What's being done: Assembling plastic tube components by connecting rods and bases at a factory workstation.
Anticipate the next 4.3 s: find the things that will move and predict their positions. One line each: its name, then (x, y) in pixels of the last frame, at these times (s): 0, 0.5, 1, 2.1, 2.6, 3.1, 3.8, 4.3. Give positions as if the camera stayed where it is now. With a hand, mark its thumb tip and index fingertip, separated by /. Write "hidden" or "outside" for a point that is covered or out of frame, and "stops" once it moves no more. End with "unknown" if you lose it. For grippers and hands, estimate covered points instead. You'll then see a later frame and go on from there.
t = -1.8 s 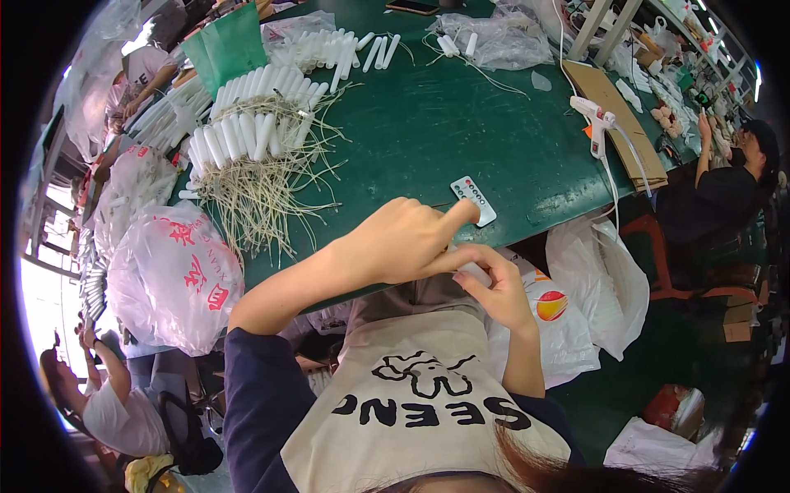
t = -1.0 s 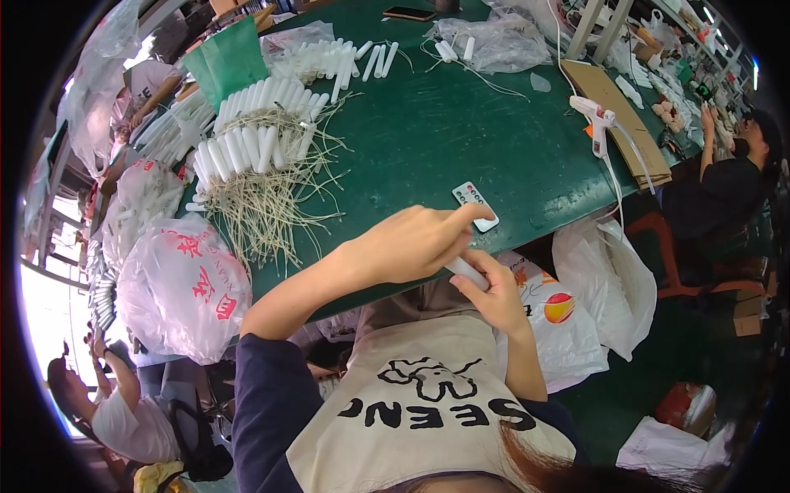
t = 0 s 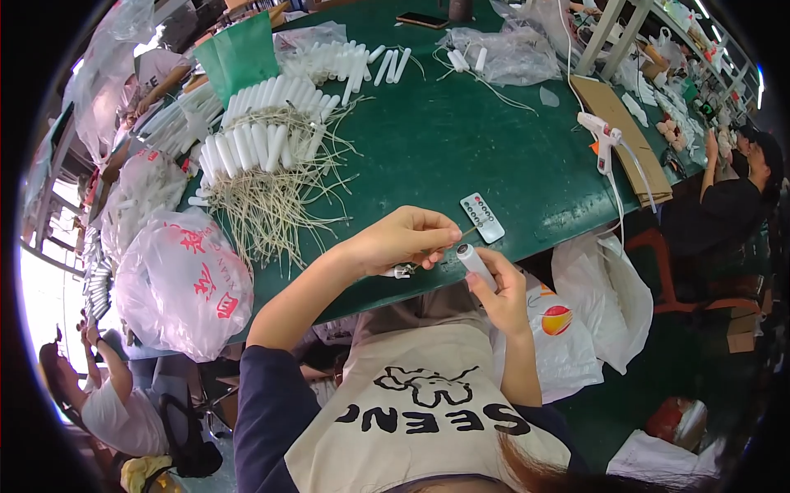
small white remote control: (483, 217) (483, 217) (483, 217) (495, 259) (489, 266) (511, 199) stops
thin brass rod with white tip: (447, 244) (413, 281) (444, 259) (450, 264) (467, 292) (469, 282) (470, 234) (401, 208)
white plastic candle tube with string: (476, 267) (479, 278) (453, 278) (443, 284) (457, 311) (459, 302) (469, 262) (502, 267)
left hand: (457, 234)/(454, 244) (466, 260)/(473, 261) (439, 258)/(458, 269) (437, 266)/(450, 275) (459, 289)/(469, 302) (459, 282)/(468, 294) (459, 238)/(473, 244) (463, 200)/(463, 181)
right hand: (468, 276)/(469, 252) (468, 285)/(468, 263) (477, 229)/(483, 216) (493, 239)/(490, 253) (485, 250)/(496, 270) (508, 188)/(521, 198) (464, 283)/(458, 267) (493, 276)/(494, 261)

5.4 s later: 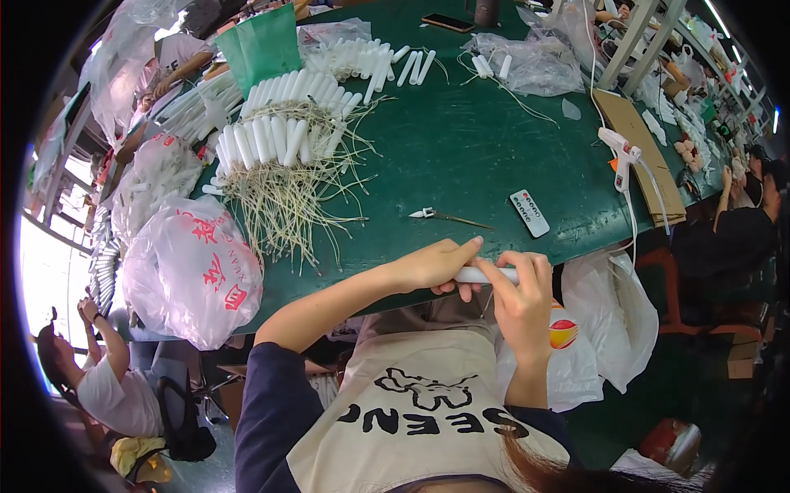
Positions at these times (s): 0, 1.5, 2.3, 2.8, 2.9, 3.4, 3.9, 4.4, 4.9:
white plastic candle tube with string: (485, 275) (441, 248) (272, 139) hidden hidden hidden hidden hidden hidden
white plastic candle tube with string: (505, 67) (505, 67) (505, 67) (505, 67) (505, 67) (505, 67) (493, 74) (482, 128) (544, 235)
yellow batteries: hidden (416, 245) hidden hidden hidden (461, 85) (468, 62) outside (317, 297)
left hand: (480, 236)/(476, 287) (439, 252)/(445, 242) (300, 120)/(268, 123) (443, 117)/(425, 109) (454, 116)/(438, 110) (467, 89)/(459, 84) (487, 37)/(483, 42) (531, 15)/(534, 29) (366, 349)/(376, 325)
right hand: (496, 281)/(483, 261) (443, 277)/(471, 240) (484, 269)/(489, 261) (481, 259)/(481, 254) (481, 264)/(482, 259) (479, 277)/(481, 273) (481, 273)/(483, 271) (519, 218)/(468, 212) (567, 225)/(553, 204)

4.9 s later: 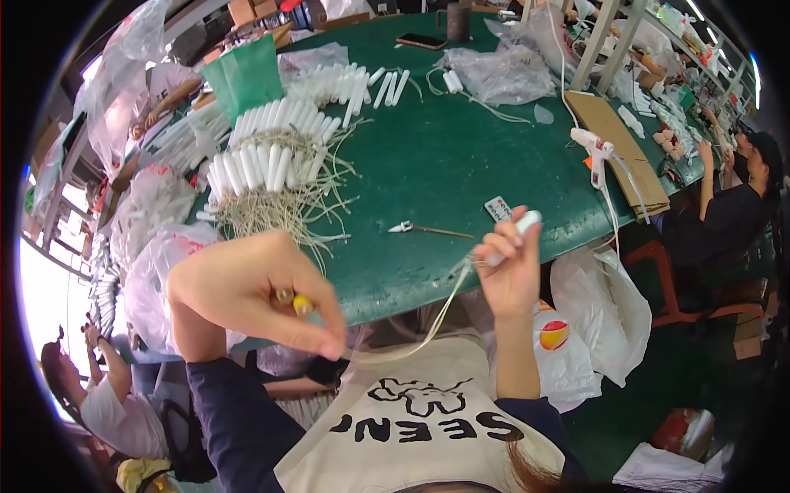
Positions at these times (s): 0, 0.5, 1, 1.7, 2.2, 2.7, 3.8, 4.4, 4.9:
small white remote control: (500, 212) (500, 212) (500, 212) (500, 212) (500, 212) (500, 212) (504, 216) (505, 224) (484, 253)
thin brass rod with white tip: (431, 230) (431, 230) (431, 230) (431, 230) (431, 230) hidden (411, 298) (441, 301) (441, 318)
white plastic candle tube with string: (511, 238) (456, 279) (440, 284) (437, 287) (453, 282) (452, 284) (446, 295) (445, 307) (446, 321)
yellow batteries: (294, 301) (403, 260) (420, 263) (413, 267) (443, 258) hidden hidden hidden hidden
left hand: (337, 345)/(347, 325) (396, 246)/(415, 220) (407, 253)/(425, 219) (418, 243)/(440, 211) (446, 217)/(447, 206) (436, 230)/(432, 225) (440, 284)/(451, 293) (445, 304)/(455, 309) (449, 320)/(459, 328)
right hand: (537, 227)/(520, 208) (449, 293)/(444, 271) (428, 296)/(434, 273) (427, 298)/(433, 276) (442, 289)/(451, 271) (442, 289)/(452, 272) (504, 215)/(519, 210) (494, 222)/(502, 212) (480, 239)/(480, 256)

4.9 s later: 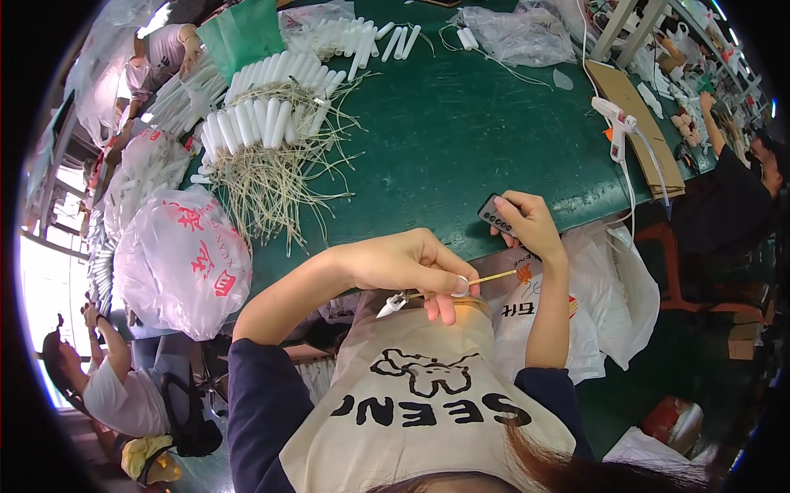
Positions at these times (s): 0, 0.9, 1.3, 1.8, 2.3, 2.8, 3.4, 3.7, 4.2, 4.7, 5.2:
small white remote control: (499, 216) (506, 186) stops
thin brass rod with white tip: (454, 286) (446, 245) (472, 181) (462, 183) (453, 185) stops
white plastic candle tube with string: (458, 288) (461, 252) (514, 234) (507, 236) (495, 238) (479, 221) (240, 97) (255, 110) hidden hidden hidden
yellow batteries: hidden hidden hidden hidden (457, 235) (420, 219) hidden hidden hidden hidden hidden
left hand: (464, 289)/(473, 297) (458, 248)/(467, 256) (471, 191)/(479, 193) (477, 177)/(480, 184) (470, 209)/(466, 250) (444, 223)/(449, 224) (262, 96)/(237, 119) (273, 107)/(243, 119) (354, 52)/(337, 54) (437, 54)/(427, 55) (472, 50)/(453, 52)
right hand: (496, 200)/(495, 218) (502, 186)/(508, 179) (500, 245)/(500, 228) (518, 244)/(519, 227) (513, 246)/(501, 223) (473, 234)/(483, 205) (450, 223)/(455, 200) (453, 217)/(455, 199) (448, 219)/(450, 209) (448, 226)/(450, 218) (442, 232)/(444, 223)

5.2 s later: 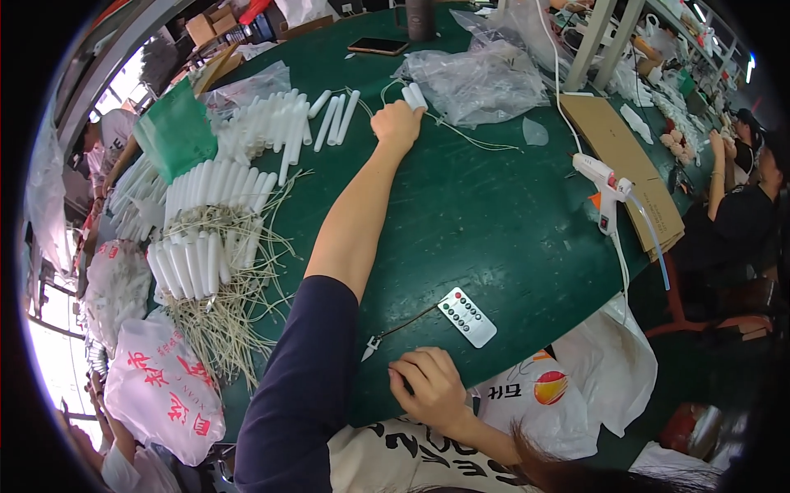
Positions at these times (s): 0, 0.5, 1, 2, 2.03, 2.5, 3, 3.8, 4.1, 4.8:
thin brass rod with white tip: (404, 325) (404, 325) hidden hidden hidden hidden hidden hidden (429, 307) (399, 416)
white plastic candle tube with string: (410, 99) (359, 104) outside (426, 454) (425, 455) (421, 456) (425, 433) (437, 410) (438, 400) (442, 415)
left hand: (422, 111)/(401, 116) (361, 105)/(337, 108) outside/(366, 481) (384, 458)/(408, 442) (386, 456)/(409, 439) (411, 453)/(431, 428) (412, 460)/(408, 385) (438, 379)/(440, 340) (421, 311)/(412, 299) (425, 405)/(431, 389)
right hand: (397, 373)/(397, 367) (402, 364)/(402, 361) (411, 456)/(465, 440) (413, 460)/(415, 453) (413, 459)/(414, 452) (408, 450)/(413, 441) (415, 436)/(423, 428) (423, 413)/(431, 408) (426, 406)/(433, 403) (433, 404)/(437, 401)

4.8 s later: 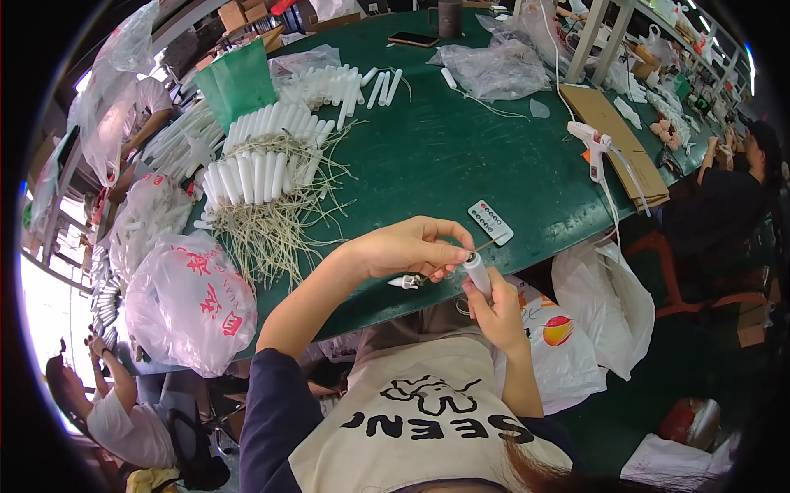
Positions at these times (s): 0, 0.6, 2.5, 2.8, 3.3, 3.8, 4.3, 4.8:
thin brass rod with white tip: (447, 264) (419, 296) (431, 312) (431, 310) (444, 260) (438, 220) stops
white plastic candle tube with string: (478, 275) (440, 300) (450, 311) (449, 311) (477, 264) (493, 263) (484, 272) (455, 264)
yellow batteries: hidden hidden hidden hidden hidden hidden (445, 264) (420, 268)
left hand: (467, 254)/(469, 253) (432, 299)/(445, 305) (448, 310)/(458, 314) (450, 307)/(458, 314) (458, 250)/(468, 252) (455, 215)/(448, 209) (455, 237)/(459, 273) (445, 277)/(448, 264)
right hand: (466, 284)/(468, 286) (474, 269)/(474, 247) (495, 222)/(500, 239) (500, 205)/(511, 208) (473, 284)/(472, 265) (502, 270)/(501, 253) (502, 279)/(490, 259) (450, 284)/(466, 259)

